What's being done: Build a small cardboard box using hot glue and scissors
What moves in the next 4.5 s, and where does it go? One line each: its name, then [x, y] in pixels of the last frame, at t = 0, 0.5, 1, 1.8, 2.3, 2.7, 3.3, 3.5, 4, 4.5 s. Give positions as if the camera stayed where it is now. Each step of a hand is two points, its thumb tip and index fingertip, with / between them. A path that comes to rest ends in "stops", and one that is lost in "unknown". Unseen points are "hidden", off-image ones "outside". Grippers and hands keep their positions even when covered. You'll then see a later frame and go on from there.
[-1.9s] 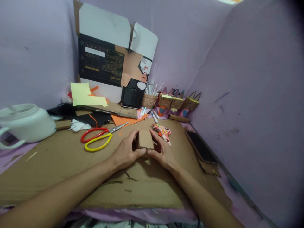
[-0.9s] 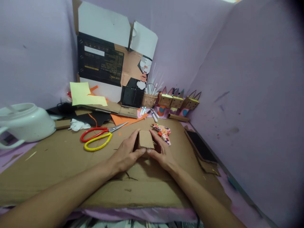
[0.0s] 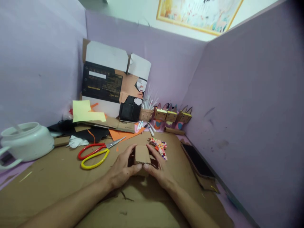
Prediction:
left hand: [143, 164]/[141, 146] [140, 159]/[138, 144] [143, 164]/[141, 144] [143, 168]/[141, 146] [143, 166]/[140, 146] [142, 166]/[141, 151] [142, 163]/[142, 156] stops
right hand: [145, 165]/[146, 144] [143, 168]/[144, 146] [142, 169]/[144, 147] [141, 169]/[143, 151] stops

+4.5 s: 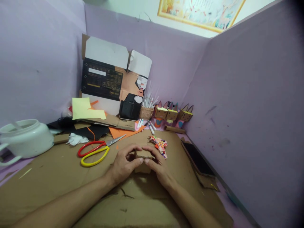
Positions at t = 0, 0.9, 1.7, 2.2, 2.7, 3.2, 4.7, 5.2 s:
small cardboard box: [143, 158] [143, 158] [143, 158] [141, 149] [136, 157] [148, 165] [147, 151] [145, 151]
left hand: [142, 159]/[142, 152] [141, 159]/[142, 152] [141, 160]/[141, 153] [139, 155]/[136, 139] [137, 160]/[144, 141] [147, 168]/[156, 156] [144, 156]/[151, 142] [146, 153]/[144, 143]
right hand: [145, 160]/[143, 149] [146, 160]/[142, 150] [145, 162]/[142, 152] [151, 154]/[149, 144] [156, 146]/[152, 145] [167, 141]/[159, 142] [171, 140]/[160, 142] [149, 159]/[154, 139]

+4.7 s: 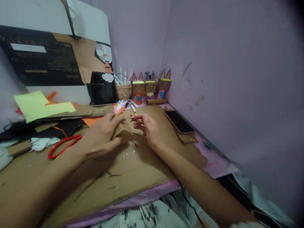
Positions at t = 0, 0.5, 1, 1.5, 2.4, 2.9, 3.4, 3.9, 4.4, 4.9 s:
small cardboard box: [123, 132] [118, 132] [120, 139] [120, 138] [122, 131] [127, 141] [125, 147] [122, 144] [124, 143] [120, 142]
left hand: [121, 137]/[126, 121] [119, 134]/[118, 124] [122, 146]/[121, 129] [122, 145]/[121, 130] [114, 148]/[127, 139] [97, 140]/[103, 115] [93, 139]/[95, 115] [124, 159]/[123, 127] [127, 152]/[130, 130] [122, 149]/[124, 128]
right hand: [144, 113]/[135, 118] [121, 139]/[128, 117] [123, 151]/[122, 123] [122, 145]/[124, 126] [129, 132]/[125, 120] [130, 144]/[129, 126] [125, 153]/[124, 133] [124, 155]/[121, 133] [123, 154]/[121, 133] [133, 128]/[128, 120]

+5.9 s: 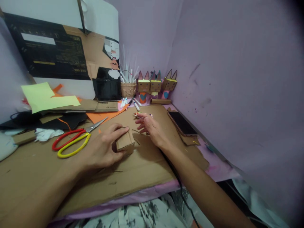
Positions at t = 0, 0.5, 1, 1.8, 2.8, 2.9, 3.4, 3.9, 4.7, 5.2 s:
small cardboard box: [125, 141] [109, 138] [122, 134] [99, 118] [85, 114] [85, 115] [89, 115] [93, 116] [94, 118] [95, 119]
floral patterned hot glue gun: [143, 116] [143, 116] [143, 116] [142, 121] [135, 123] stops
thin cardboard trimmings: [107, 171] [107, 171] [107, 171] [107, 171] [107, 171] [107, 171] [94, 191] [97, 191] stops
left hand: [125, 149]/[131, 130] [112, 146]/[118, 123] [115, 125]/[125, 125] [86, 114]/[93, 109] [69, 112]/[80, 111] [70, 113]/[81, 111] [74, 113]/[83, 111] [78, 112]/[87, 111] [79, 113]/[88, 112] [81, 114]/[89, 112]
right hand: [145, 117]/[136, 116] [145, 118]/[136, 116] [138, 127]/[129, 119] [141, 122]/[137, 116] [124, 157]/[128, 137] [123, 165]/[125, 141] [114, 217]/[102, 180] [125, 213]/[123, 165] [136, 174]/[127, 168] [131, 154]/[130, 158]

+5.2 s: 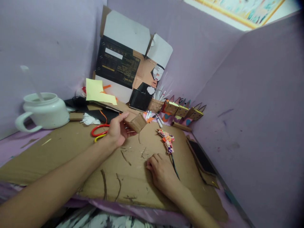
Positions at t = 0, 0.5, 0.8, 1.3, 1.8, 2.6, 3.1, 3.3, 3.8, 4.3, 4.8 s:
small cardboard box: [136, 122] [136, 122] [133, 117] [128, 113] [127, 114] [138, 122] [149, 138] [150, 137] [153, 141] [152, 141] [151, 147]
left hand: [128, 115]/[134, 116] [128, 114]/[134, 115] [124, 111]/[130, 112] [119, 107]/[126, 107] [119, 107]/[126, 108] [132, 116]/[136, 115] [149, 139]/[145, 123] [152, 147]/[147, 124] [151, 151]/[152, 126] [155, 147]/[150, 126] [153, 141]/[148, 131]
right hand: [151, 165]/[148, 168] [171, 158]/[173, 158] [158, 154]/[156, 145] [114, 178]/[104, 169] [128, 179]/[114, 167] [160, 133]/[154, 134] [154, 148]/[156, 130] [154, 149]/[155, 129] [157, 151]/[158, 129] [161, 151]/[157, 129] [154, 143]/[154, 134]

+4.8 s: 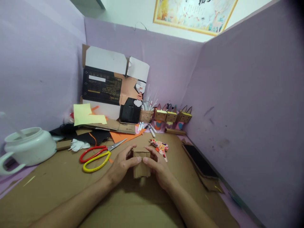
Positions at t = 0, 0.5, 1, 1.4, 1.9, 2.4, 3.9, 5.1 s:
small cardboard box: [142, 162] [130, 152] [124, 147] [126, 147] [127, 150] [128, 150] [131, 154] [138, 156]
floral patterned hot glue gun: [160, 147] [160, 147] [160, 145] [152, 146] [150, 149] [149, 150] [150, 152] [157, 143]
left hand: [141, 156]/[138, 145] [134, 149]/[132, 140] [126, 142]/[125, 138] [127, 143]/[125, 140] [128, 146]/[124, 147] [128, 147]/[124, 148] [131, 150]/[127, 150] [141, 162]/[135, 145]
right hand: [143, 158]/[144, 147] [162, 143]/[164, 143] [159, 152]/[162, 154] [151, 157]/[149, 149] [150, 159]/[148, 151] [149, 160]/[147, 151] [149, 162]/[147, 155] [158, 148]/[159, 150]

